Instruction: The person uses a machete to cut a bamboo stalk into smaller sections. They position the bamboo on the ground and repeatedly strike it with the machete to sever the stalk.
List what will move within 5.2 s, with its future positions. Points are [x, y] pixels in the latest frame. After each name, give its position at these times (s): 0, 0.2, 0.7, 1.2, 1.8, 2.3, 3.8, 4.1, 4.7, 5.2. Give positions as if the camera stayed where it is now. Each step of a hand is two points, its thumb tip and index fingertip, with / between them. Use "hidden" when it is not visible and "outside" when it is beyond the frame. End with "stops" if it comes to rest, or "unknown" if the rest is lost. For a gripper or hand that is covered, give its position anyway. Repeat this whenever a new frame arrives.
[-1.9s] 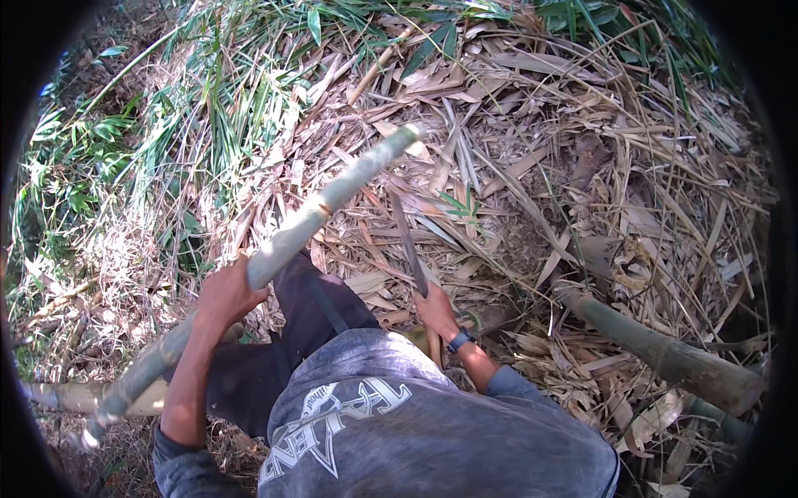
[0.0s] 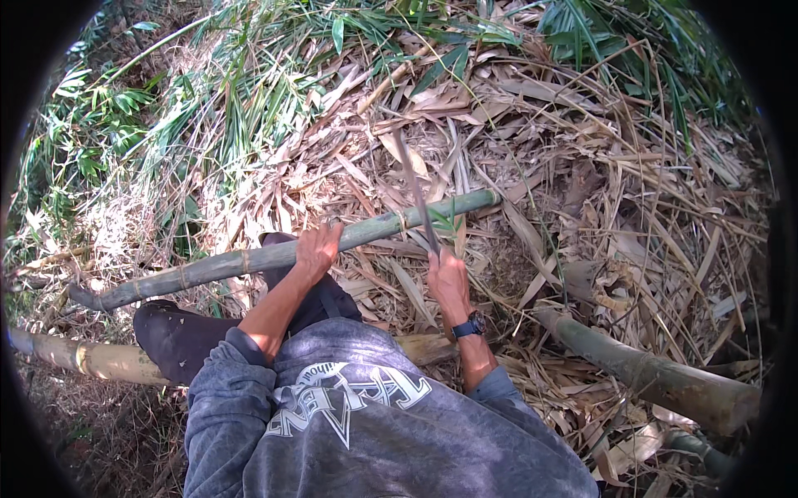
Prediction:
green bamboo stalk: [284, 254] [280, 250] [255, 249] [135, 254] [131, 378] [151, 402] [158, 400] [158, 398] [163, 396] [165, 398]
machete with wooden handle: [421, 209] [462, 147] [420, 253] [382, 226] [330, 189] [105, 248] [99, 373] [110, 363] [114, 364] [116, 358]
left hand: [332, 238]/[335, 229] [329, 236]/[333, 226] [318, 233]/[315, 205] [162, 251]/[137, 210] [151, 384]/[129, 380] [151, 397]/[154, 400] [152, 400]/[166, 394] [151, 400]/[168, 393] [157, 404]/[176, 392] [155, 404]/[174, 389]
right hand: [432, 252]/[437, 256] [432, 239]/[435, 241] [421, 285]/[423, 288] [399, 289]/[400, 291] [347, 222]/[358, 218] [142, 249]/[144, 246] [114, 342]/[113, 335] [124, 331]/[121, 328] [125, 336]/[121, 334] [130, 330]/[130, 322]

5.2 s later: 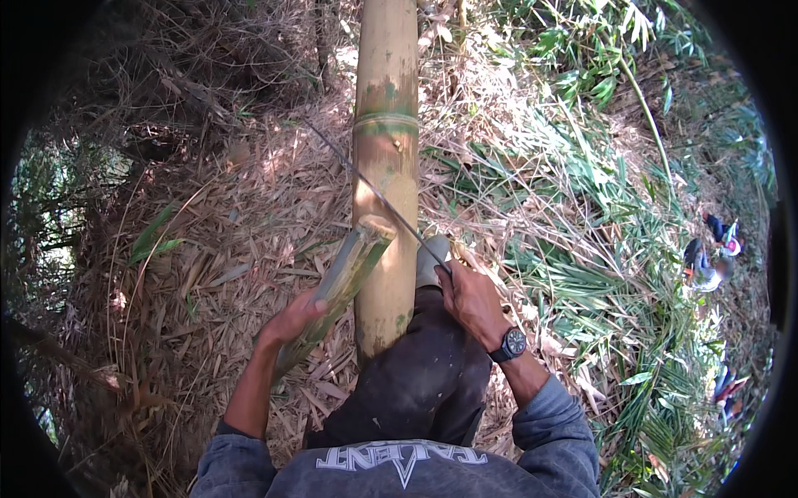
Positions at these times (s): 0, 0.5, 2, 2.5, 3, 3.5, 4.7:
machete with wooden handle: [384, 202] [349, 186] [375, 203] [379, 173] [346, 182] [376, 203] [383, 178]
left hand: [323, 300]/[338, 299] [312, 291]/[329, 301] [306, 282]/[322, 302] [307, 281]/[327, 302] [307, 279]/[328, 297] [306, 278]/[328, 302] [330, 296]/[339, 281]
right hand: [438, 273]/[449, 274] [429, 283]/[437, 275] [434, 283]/[445, 280] [435, 274]/[447, 276] [427, 285]/[438, 283] [433, 278]/[445, 279] [405, 276]/[419, 246]

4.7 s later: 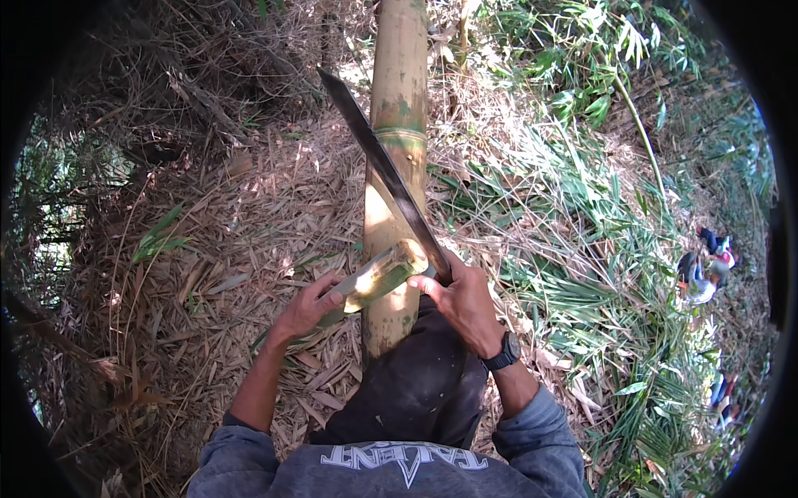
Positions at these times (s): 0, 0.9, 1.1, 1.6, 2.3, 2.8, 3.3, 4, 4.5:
green bamboo stalk: [344, 295] [346, 324] [352, 317] [325, 296] stops
machete with wooden handle: [397, 187] [428, 191] [421, 193] [393, 192] [373, 181] [383, 195] [393, 214] stops
left hand: [341, 297]/[346, 285] [341, 294]/[355, 304] [372, 315]/[352, 290] [346, 284]/[337, 266] [346, 287]/[337, 270] [345, 286]/[338, 273] [346, 286]/[339, 273] [342, 284]/[339, 278] [339, 283]/[339, 276]
right hand: [414, 278]/[426, 251] [407, 261]/[411, 245] [404, 258]/[409, 246] [449, 286]/[455, 278] [435, 284]/[448, 283] [439, 282]/[449, 283] [439, 286]/[452, 287] [436, 283]/[445, 283] [439, 284]/[445, 284]

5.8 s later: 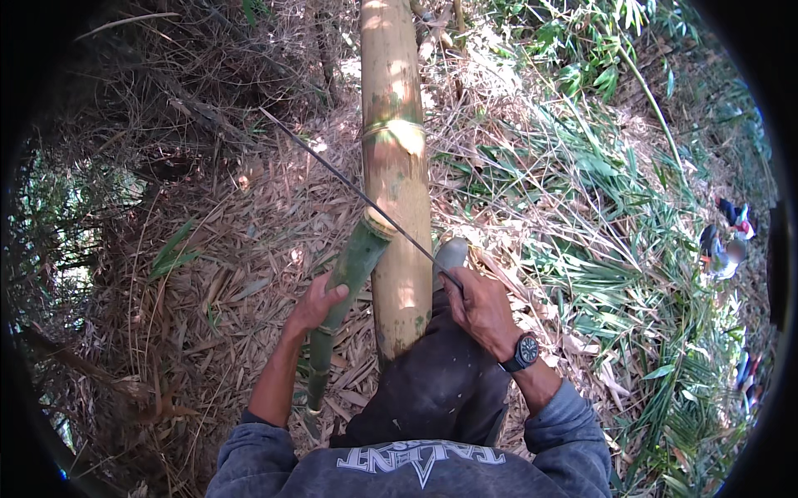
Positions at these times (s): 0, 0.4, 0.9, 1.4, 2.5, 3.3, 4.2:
green bamboo stalk: [337, 296] [340, 292] [342, 290] [342, 289] [345, 290] [355, 289] [363, 301]
machete with wooden handle: [372, 204] [379, 196] [388, 216] [371, 206] [393, 222] [400, 200] [414, 189]
left hand: [345, 288]/[351, 280] [360, 295]/[347, 271] [366, 297]/[344, 270] [367, 298]/[345, 274] [367, 298]/[343, 271] [356, 306]/[343, 264] [370, 324]/[363, 283]
right hand: [444, 282]/[454, 284] [451, 281]/[461, 279] [452, 279]/[460, 273] [452, 281]/[458, 272] [457, 288]/[467, 284] [401, 276]/[424, 260] [441, 272]/[448, 261]

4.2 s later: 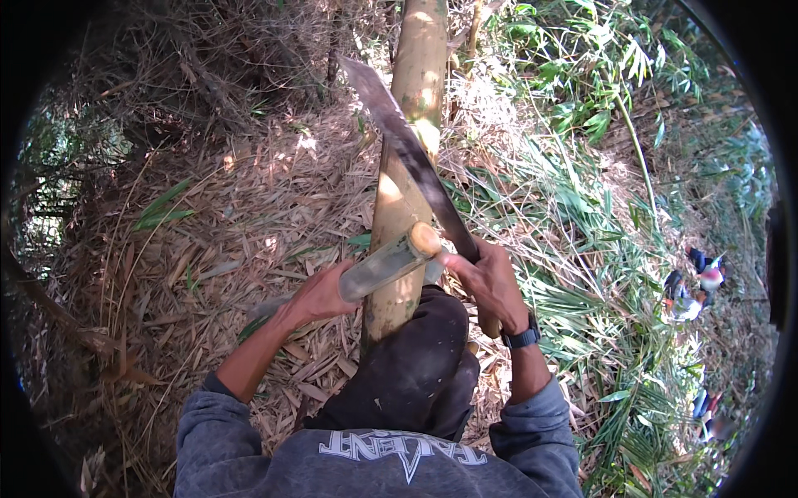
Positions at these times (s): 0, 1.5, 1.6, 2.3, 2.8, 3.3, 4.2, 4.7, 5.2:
green bamboo stalk: [352, 284] [310, 279] [311, 278] [311, 281] [311, 281] [310, 281] [328, 295] [308, 283] [306, 281]
machete with wooden handle: [428, 181] [362, 177] [386, 203] [385, 180] [369, 175] [393, 200] [434, 178] [398, 169] [387, 186]
left hand: [356, 306]/[353, 267] [318, 301]/[311, 268] [317, 303]/[310, 271] [317, 302]/[310, 269] [317, 301]/[309, 270] [318, 300]/[310, 267] [329, 322]/[332, 286] [316, 306]/[306, 269] [310, 303]/[301, 271]
right hand: [442, 256]/[447, 249] [443, 266]/[449, 263] [448, 263]/[454, 263] [444, 268]/[450, 263] [443, 269]/[449, 267] [445, 266]/[449, 261] [423, 252]/[430, 243] [452, 258]/[454, 245] [447, 254]/[452, 252]

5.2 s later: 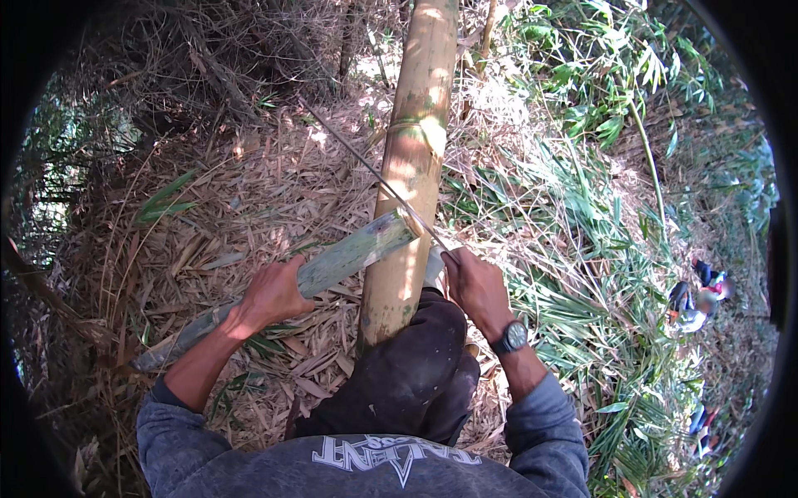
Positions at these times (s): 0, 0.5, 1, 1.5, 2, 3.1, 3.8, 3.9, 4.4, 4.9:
machete with wooden handle: [389, 188] [394, 191] [390, 190] [394, 186] [388, 166] [396, 198] [404, 165] [402, 158] [406, 158] [394, 193]
right hand: [448, 261]/[453, 259] [447, 261]/[454, 262] [446, 267]/[454, 265] [444, 269]/[450, 265] [443, 267]/[448, 263] [448, 270]/[457, 274] [412, 245]/[427, 232] [398, 235]/[416, 216] [428, 244]/[438, 230] [445, 261]/[452, 260]

